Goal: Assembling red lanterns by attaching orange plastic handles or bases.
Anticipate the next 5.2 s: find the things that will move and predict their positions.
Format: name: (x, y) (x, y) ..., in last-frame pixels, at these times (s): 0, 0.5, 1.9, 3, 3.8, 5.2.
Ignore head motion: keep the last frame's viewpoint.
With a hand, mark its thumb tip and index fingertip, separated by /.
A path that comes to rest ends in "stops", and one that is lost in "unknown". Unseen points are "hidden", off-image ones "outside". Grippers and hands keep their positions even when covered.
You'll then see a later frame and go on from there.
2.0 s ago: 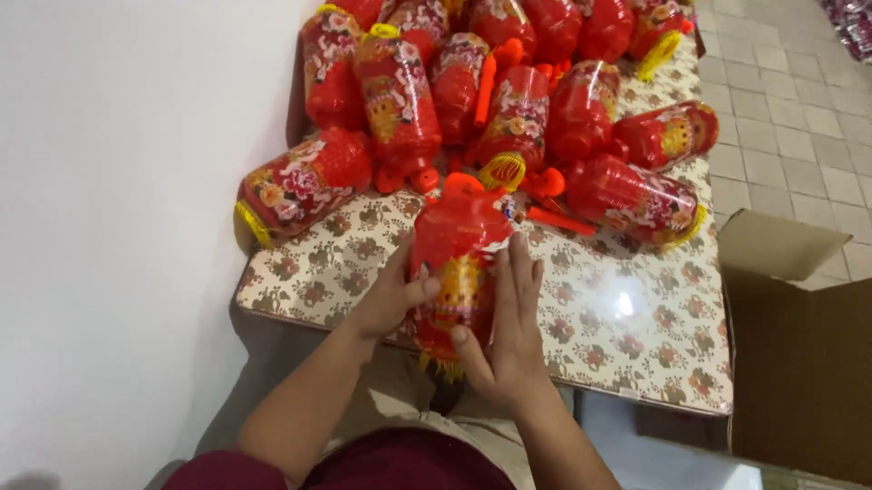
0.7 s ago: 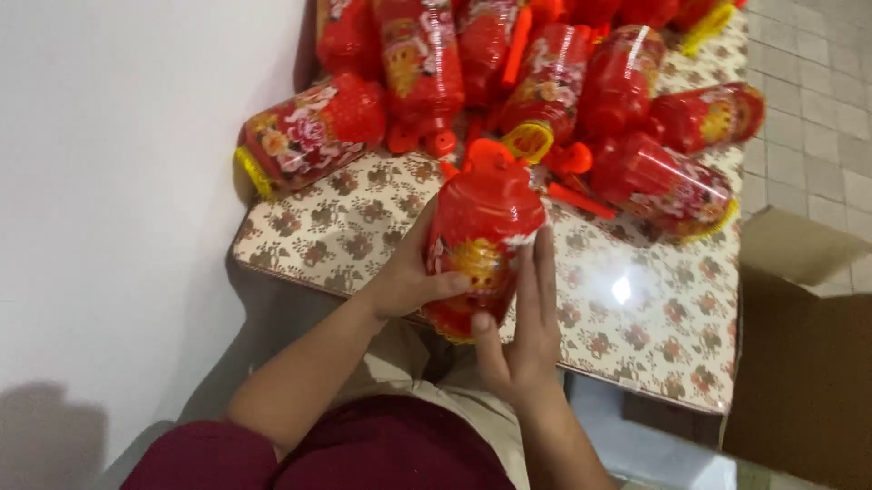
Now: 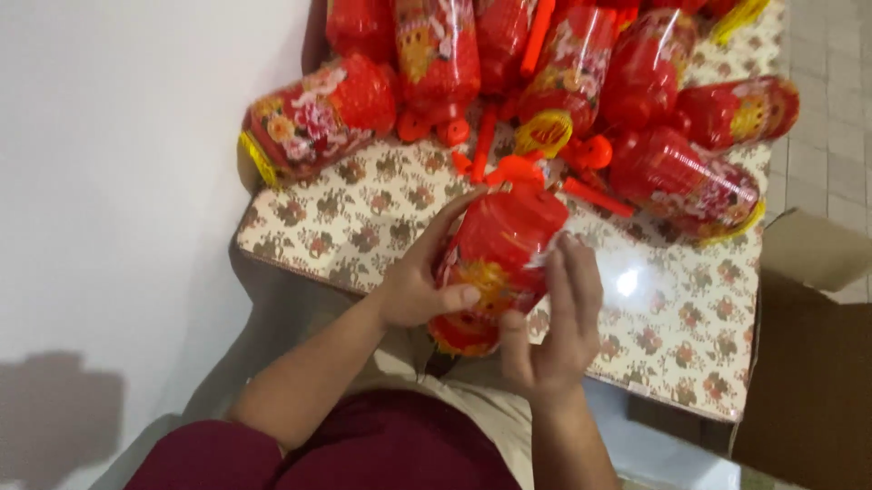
red lantern with yellow tassel: (493, 265) (466, 225) (456, 224) (414, 259) (340, 221) (340, 221)
orange handle tube: hidden hidden (529, 192) (498, 218) (534, 242) (524, 271)
orange handle top with round cap: (518, 171) (471, 125) (466, 124) (475, 263) hidden (457, 237)
small white wipe: (546, 250) (493, 298) (495, 284) hidden hidden (574, 256)
left hand: (485, 304)/(485, 185) (437, 228)/(436, 166) (425, 211)/(434, 162) (379, 301)/(443, 228) (469, 327)/(505, 286) (481, 269)/(494, 266)
right hand: (510, 317)/(554, 253) (444, 367)/(485, 315) (458, 328)/(497, 299) (493, 243)/(484, 213) (544, 258)/(541, 235) (513, 279)/(519, 269)

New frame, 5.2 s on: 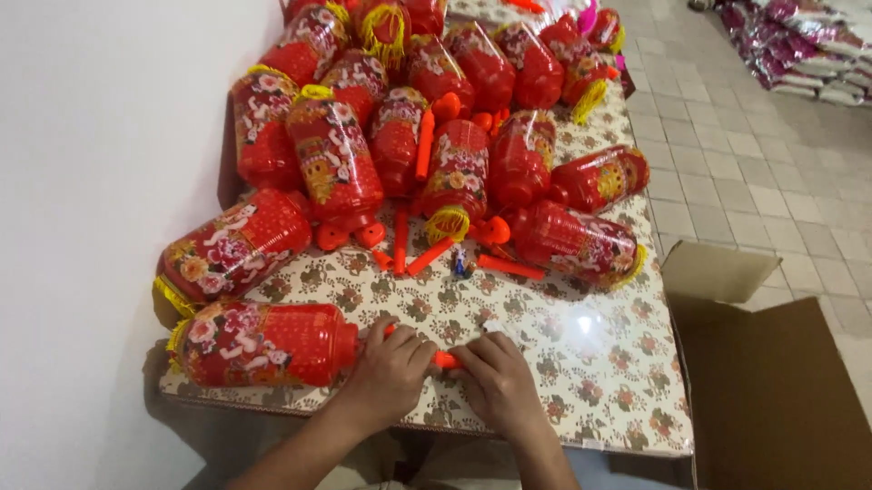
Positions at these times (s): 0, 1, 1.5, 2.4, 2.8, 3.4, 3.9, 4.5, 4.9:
orange handle tube: (447, 359) (448, 358) (448, 356) (443, 359) (452, 357) (447, 353) (451, 346) (498, 325) (497, 327)
orange handle top with round cap: (391, 332) (385, 329) (385, 328) (385, 324) (385, 322) (384, 322) (385, 318) stops
black battery: (467, 267) (467, 267) (467, 267) (467, 267) (467, 267) (467, 267) (467, 267) (460, 287) (455, 302)
left hand: (419, 359)/(432, 353) (427, 357)/(437, 348) (425, 355)/(437, 348) (429, 348)/(430, 344) (431, 350)/(433, 343) (439, 349)/(438, 332) (442, 345)/(441, 328) (471, 299)/(474, 276) (469, 283)/(484, 270)
right hand: (448, 364)/(451, 352) (452, 356)/(451, 346) (441, 364)/(448, 329) (446, 352)/(443, 337) (447, 353)/(449, 335) (451, 354)/(449, 335) (453, 347)/(452, 332) (490, 322)/(497, 308) (491, 323)/(498, 309)

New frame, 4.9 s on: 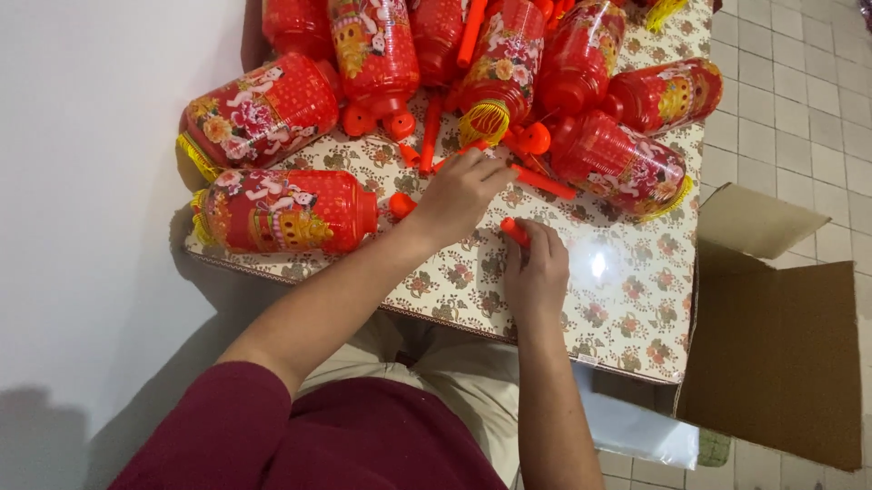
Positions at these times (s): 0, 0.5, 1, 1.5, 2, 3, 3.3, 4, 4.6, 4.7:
orange handle tube: (516, 233) (504, 242) (483, 248) (486, 250) (504, 233) (490, 239) (487, 241) (477, 240) stops
black battery: (477, 205) (467, 223) (448, 219) (467, 222) hidden hidden hidden hidden hidden hidden
blue battery: (487, 168) (487, 168) (487, 168) (487, 168) (488, 166) (467, 200) (467, 204) (469, 208) (464, 214) (463, 212)
left hand: (494, 190)/(512, 177) (464, 236)/(454, 229) (456, 229)/(465, 221) (471, 226)/(479, 221) (496, 184)/(503, 176) (477, 208)/(467, 184) (470, 211)/(456, 207) (478, 218)/(480, 200) (479, 228)/(468, 208) (477, 224)/(467, 206)
right hand: (508, 234)/(518, 220) (494, 247)/(508, 227) (472, 259)/(482, 236) (474, 257)/(484, 236) (497, 245)/(511, 225) (480, 246)/(491, 227) (478, 250)/(484, 229) (474, 250)/(475, 226) (469, 254)/(469, 235) (472, 254)/(470, 235)

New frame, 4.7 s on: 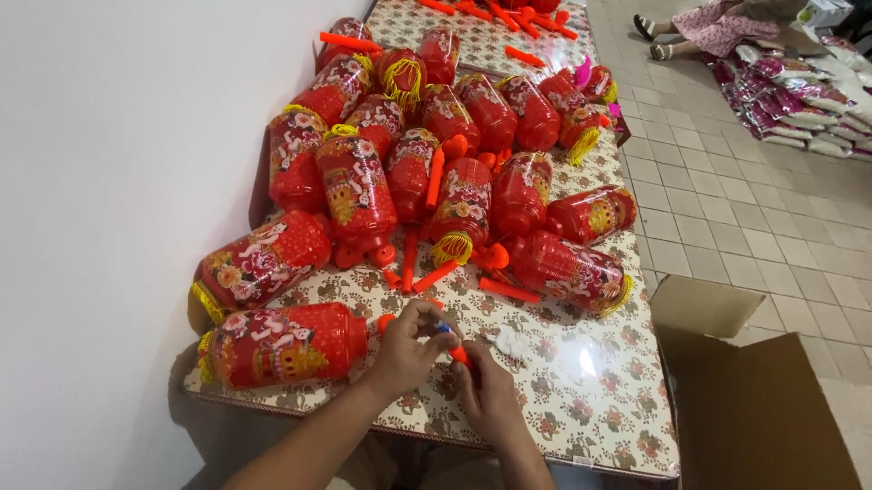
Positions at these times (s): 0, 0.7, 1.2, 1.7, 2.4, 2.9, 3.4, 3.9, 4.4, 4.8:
orange handle tube: (461, 355) (478, 349) (476, 339) (459, 347) (448, 353) (440, 362) stops
orange handle top with round cap: (387, 324) (387, 324) (387, 324) (363, 320) (366, 330) (369, 335) stops
left hand: (457, 340)/(447, 324) (436, 333)/(447, 310) (385, 354)/(440, 300) (401, 345)/(429, 317) (401, 358)/(438, 328) (420, 368)/(439, 355) (432, 375)/(440, 348) (421, 376)/(415, 379) (428, 373)/(416, 378) (411, 382)/(418, 375)
right hand: (457, 367)/(453, 349) (476, 357)/(475, 335) (475, 349)/(474, 329) (459, 355)/(454, 339) (451, 361)/(446, 343) (449, 365)/(444, 351) (444, 371)/(444, 350) (442, 375)/(440, 350) stops

